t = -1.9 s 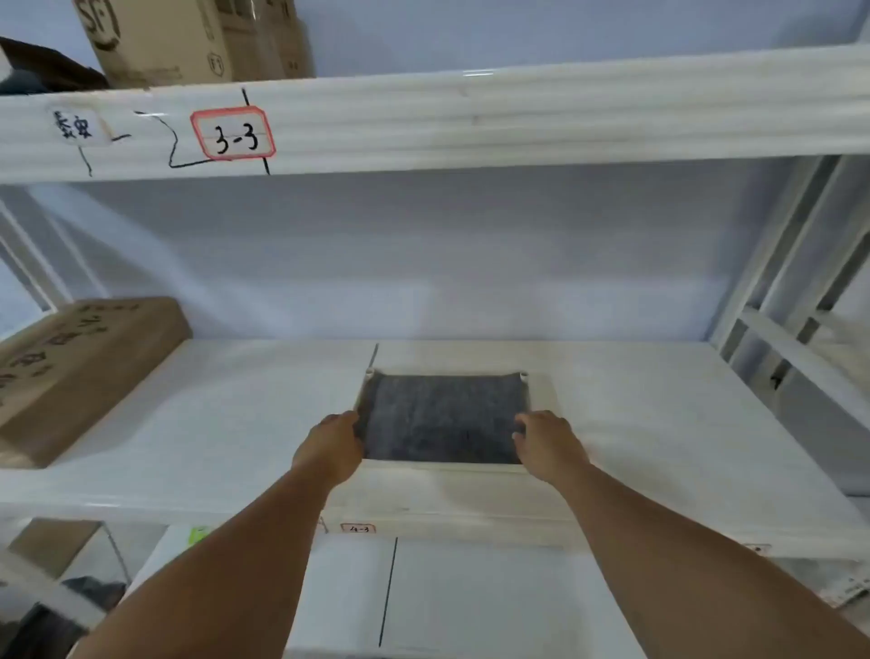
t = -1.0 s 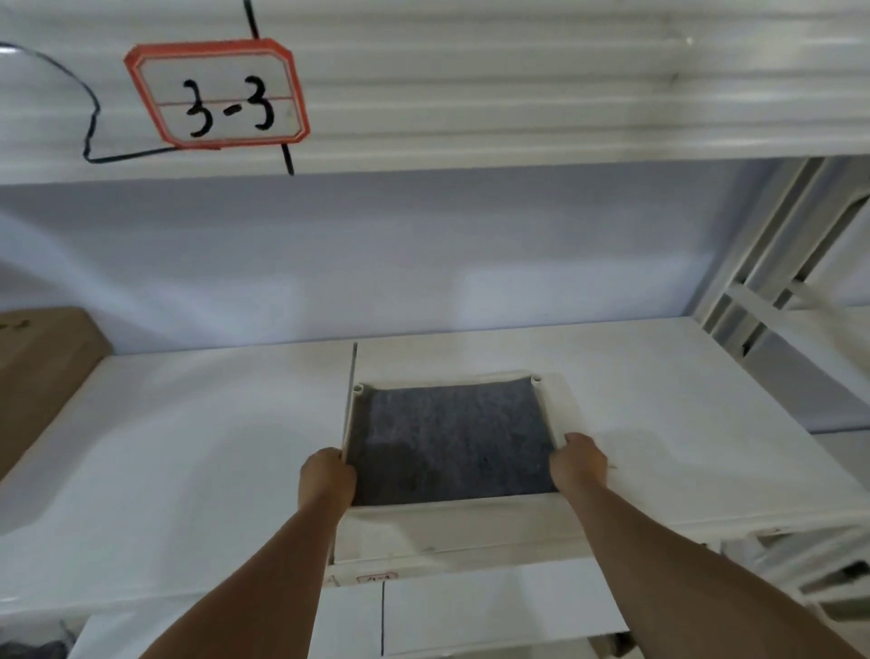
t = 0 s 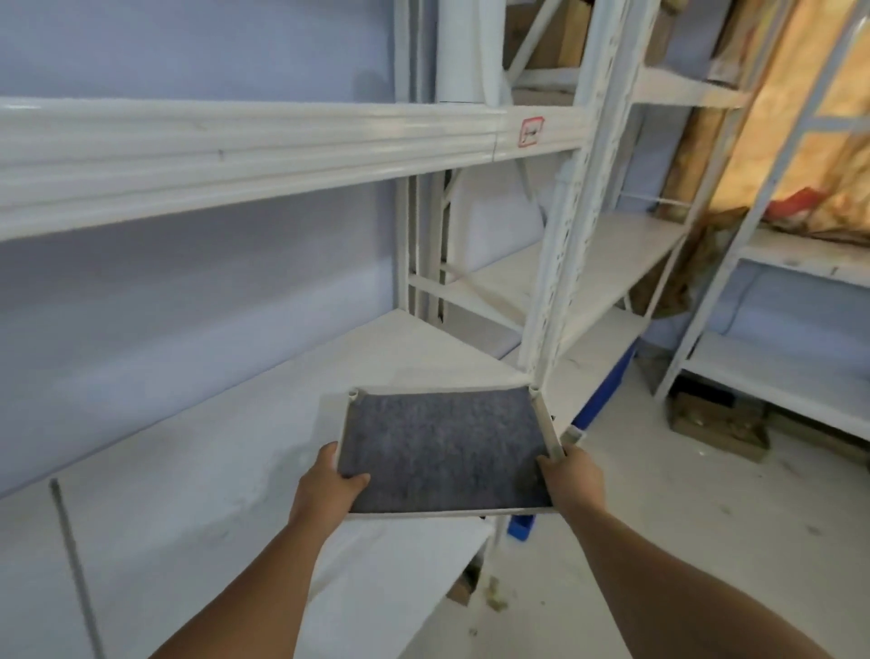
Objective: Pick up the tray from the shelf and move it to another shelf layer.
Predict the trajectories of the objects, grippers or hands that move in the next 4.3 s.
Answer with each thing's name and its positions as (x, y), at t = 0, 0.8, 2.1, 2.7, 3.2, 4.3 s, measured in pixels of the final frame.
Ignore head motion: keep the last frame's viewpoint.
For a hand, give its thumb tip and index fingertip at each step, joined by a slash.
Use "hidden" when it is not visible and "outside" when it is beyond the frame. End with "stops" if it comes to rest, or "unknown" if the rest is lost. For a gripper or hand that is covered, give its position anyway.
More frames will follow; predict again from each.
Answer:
white tray with gray liner: (447, 451) (847, 411) outside outside outside outside
left hand: (369, 471)/(343, 446) (748, 386)/(727, 367) outside outside outside outside
right hand: (545, 454)/(550, 456) outside outside outside outside outside

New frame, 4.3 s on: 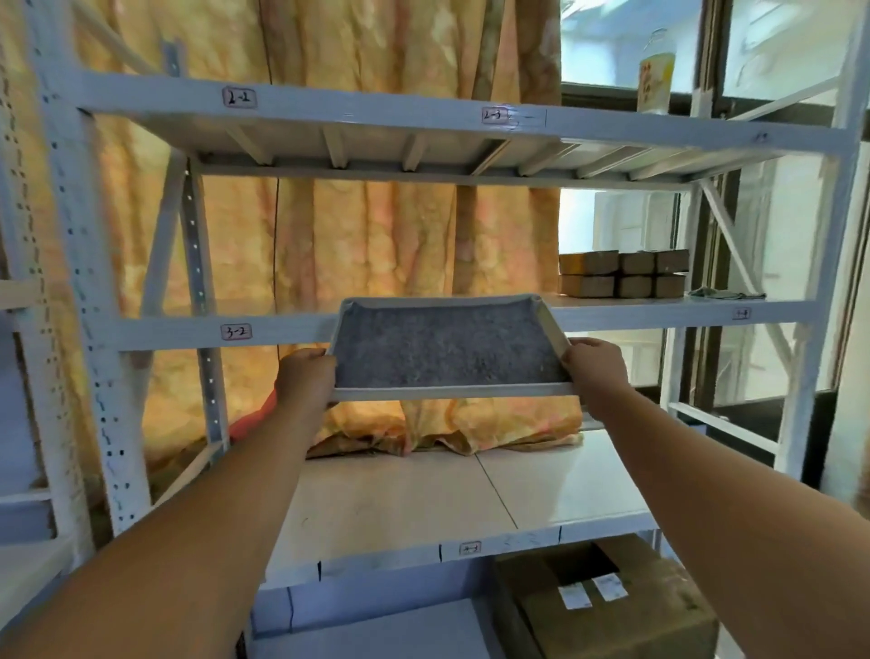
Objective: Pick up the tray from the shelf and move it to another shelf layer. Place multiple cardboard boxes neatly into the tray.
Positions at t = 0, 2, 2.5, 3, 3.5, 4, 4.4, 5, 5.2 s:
white tray with gray liner: (447, 348) (502, 293) (489, 297) stops
small cardboard box: (590, 264) (590, 264) (590, 264) (590, 264) (599, 261) (593, 256) (575, 259) (541, 259) (514, 263)
small cardboard box: (636, 262) (636, 262) (636, 262) (636, 262) (636, 262) (633, 265) (625, 264) (586, 244) (555, 251)
left hand: (333, 361)/(339, 348) (442, 293)/(446, 293) (484, 254)/(475, 257) (582, 231)/(575, 231) (620, 245)/(603, 252) (606, 243)/(598, 247) (595, 239)/(577, 239) (561, 244)/(546, 248) (533, 252)/(520, 253)
right hand: (570, 354)/(556, 345) (565, 289)/(563, 292) (556, 246)/(554, 245) (622, 233)/(614, 237) (621, 247)/(622, 252) (608, 253)/(621, 250) (603, 259)/(612, 251) (573, 235)/(585, 227) (537, 241)/(552, 237)

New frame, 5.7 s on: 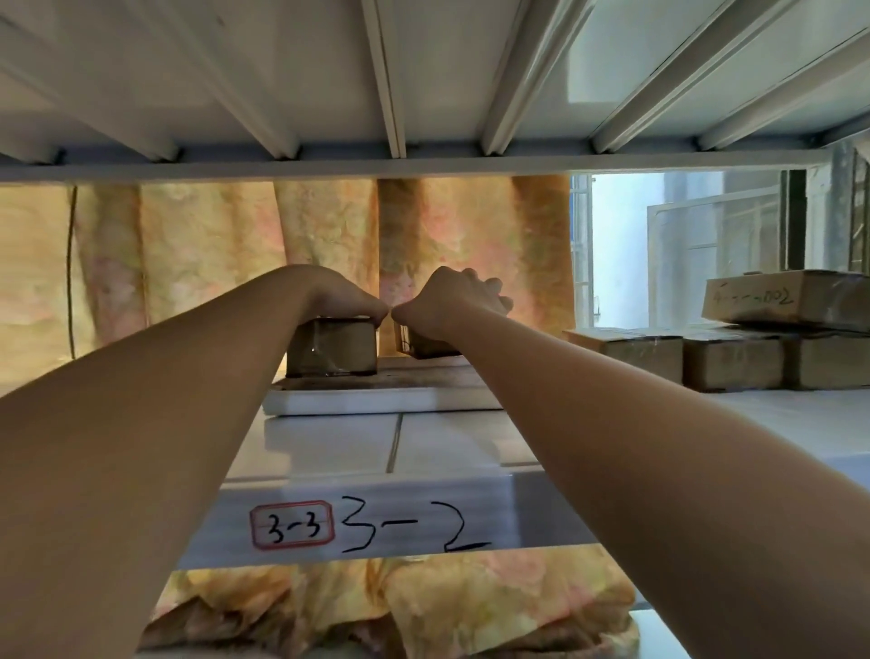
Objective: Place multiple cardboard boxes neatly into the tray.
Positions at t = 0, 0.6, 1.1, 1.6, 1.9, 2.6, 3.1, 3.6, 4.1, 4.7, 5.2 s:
small cardboard box: (333, 347) (335, 362) (331, 369) (334, 365) (337, 367) (340, 369) (340, 369) (333, 371) (326, 370) (329, 371) (334, 372)
small cardboard box: (428, 338) (426, 350) (418, 352) (420, 353) (419, 355) (424, 358) (424, 357) (404, 355) (411, 368) stops
left hand: (382, 324)/(355, 334) (386, 330)/(360, 346) (379, 335)/(358, 348) (379, 332)/(356, 347) (386, 328)/(353, 347) (387, 338)/(355, 353) (389, 327)/(364, 343) (382, 341)/(361, 358) (374, 346)/(356, 356) (381, 325)/(354, 344) (380, 330)/(361, 327)
right hand: (394, 309)/(433, 297) (402, 320)/(438, 314) (396, 322)/(430, 316) (401, 323)/(435, 317) (396, 324)/(433, 317) (403, 327)/(438, 320) (404, 326)/(438, 321) (380, 315)/(412, 300) (363, 330)/(390, 332) (391, 336)/(401, 347) (382, 338)/(413, 349)

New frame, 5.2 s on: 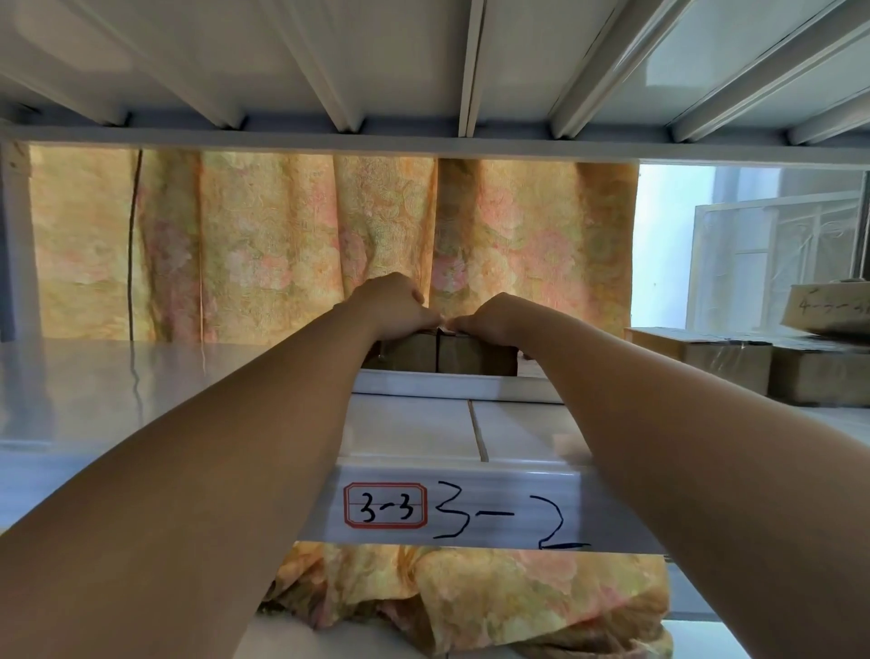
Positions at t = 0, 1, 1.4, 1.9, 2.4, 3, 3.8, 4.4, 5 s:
small cardboard box: (832, 308) (832, 308) outside outside (857, 267) (691, 295) (544, 342) (559, 355) (554, 353)
small cardboard box: (707, 360) (707, 360) (714, 370) (700, 369) (682, 329) (575, 276) (408, 284) (401, 310) (399, 310)
left hand: (447, 312)/(423, 308) (726, 298)/(675, 301) (771, 335)/(716, 337) (766, 339)/(699, 331) (748, 281)/(676, 238) (643, 249)/(587, 244) (459, 244)/(408, 243) (447, 276)/(403, 277) (445, 277)/(402, 282)
right hand: (446, 321)/(474, 335) (819, 251)/(832, 245) (833, 284)/outside (851, 298)/(868, 293) (833, 246)/(852, 235) (682, 272)/(692, 262) (517, 317)/(543, 318) (520, 328)/(533, 333) (514, 320)/(536, 330)

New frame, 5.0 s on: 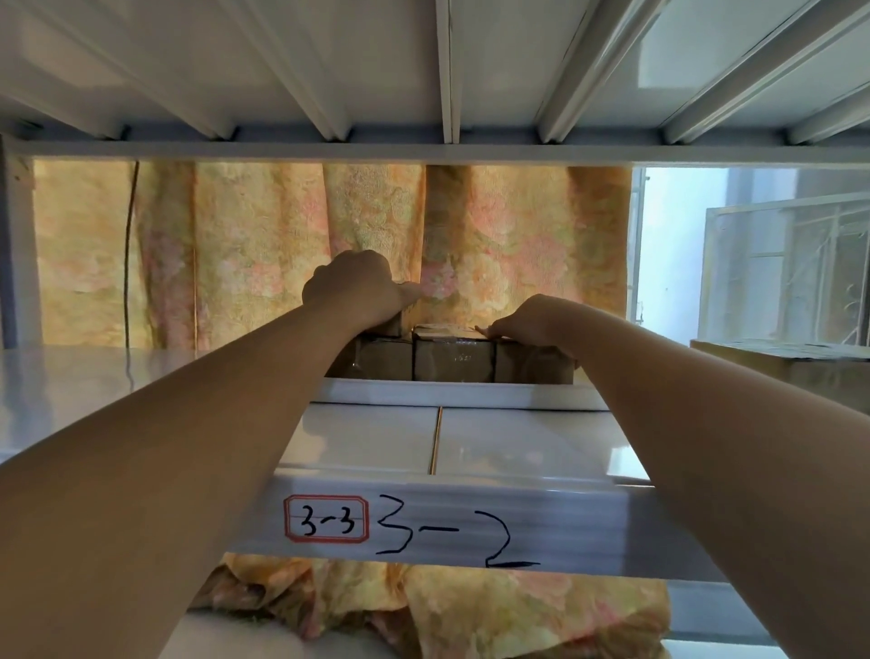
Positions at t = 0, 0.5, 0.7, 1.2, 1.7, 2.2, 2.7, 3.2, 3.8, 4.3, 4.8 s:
small cardboard box: (383, 318) (385, 305) (393, 309) (396, 311) (394, 310) (353, 305) stops
small cardboard box: (795, 371) (795, 371) (795, 371) (795, 371) (795, 371) (795, 371) (795, 371) (795, 371) (844, 385) (834, 378) (803, 293)
left hand: (422, 285)/(383, 290) (408, 268)/(370, 268) (429, 281)/(370, 275) (428, 284)/(375, 275) (424, 300)/(380, 272) (464, 261)/(431, 228) (703, 277)/(680, 253) (819, 339)/(782, 350) (860, 354)/(811, 354) (857, 345)/(811, 349) (803, 244)/(715, 238)
right hand: (494, 328)/(519, 339) (490, 323)/(516, 337) (491, 323)/(516, 335) (493, 322)/(520, 336) (490, 319)/(521, 332) (492, 299)/(526, 293) (712, 277)/(718, 270) (851, 350)/(869, 346) outside/(862, 349) outside (836, 300)/(836, 306)

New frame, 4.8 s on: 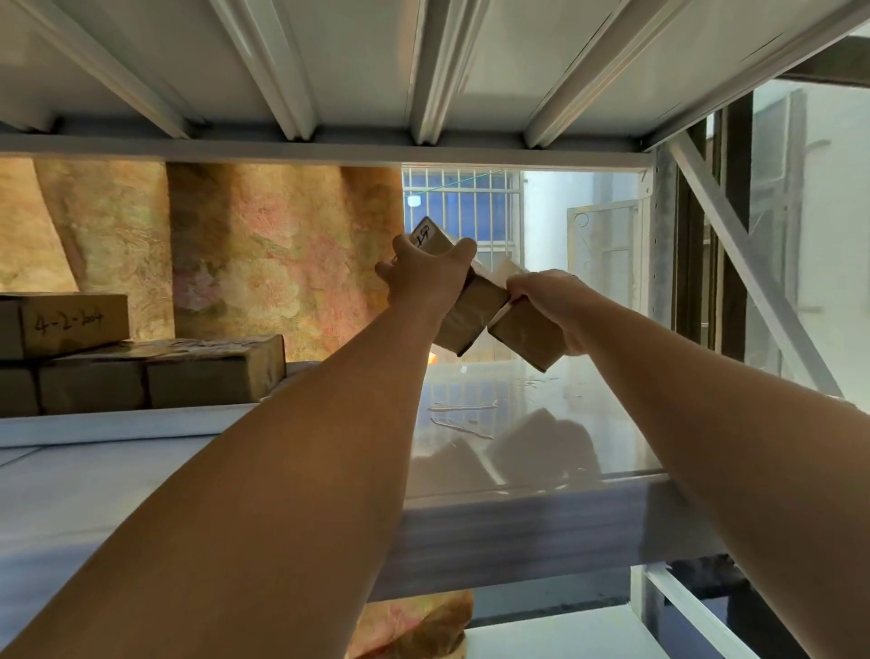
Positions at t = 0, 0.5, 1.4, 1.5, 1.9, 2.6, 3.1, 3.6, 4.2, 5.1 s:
small cardboard box: (455, 289) (486, 278) (443, 270) (435, 269) (350, 286) (157, 296) (163, 321) (142, 329) (112, 330) (99, 329)
small cardboard box: (530, 330) (549, 338) (543, 281) (539, 281) (459, 276) (266, 284) (244, 306) (228, 309) (214, 323) (228, 323)
left hand: (466, 241)/(416, 237) (521, 252)/(453, 241) (482, 257)/(400, 228) (474, 256)/(392, 226) (399, 277)/(338, 232) (215, 269)/(187, 252) (201, 295)/(186, 292) (181, 297)/(169, 295) (134, 251)/(124, 271) (128, 329)/(146, 284)
right hand: (500, 294)/(509, 299) (519, 293)/(524, 302) (511, 279)/(552, 249) (513, 276)/(550, 248) (424, 268)/(465, 238) (202, 258)/(280, 261) (181, 279)/(254, 284) (169, 279)/(234, 294) (151, 274)/(222, 283) (170, 264)/(235, 303)

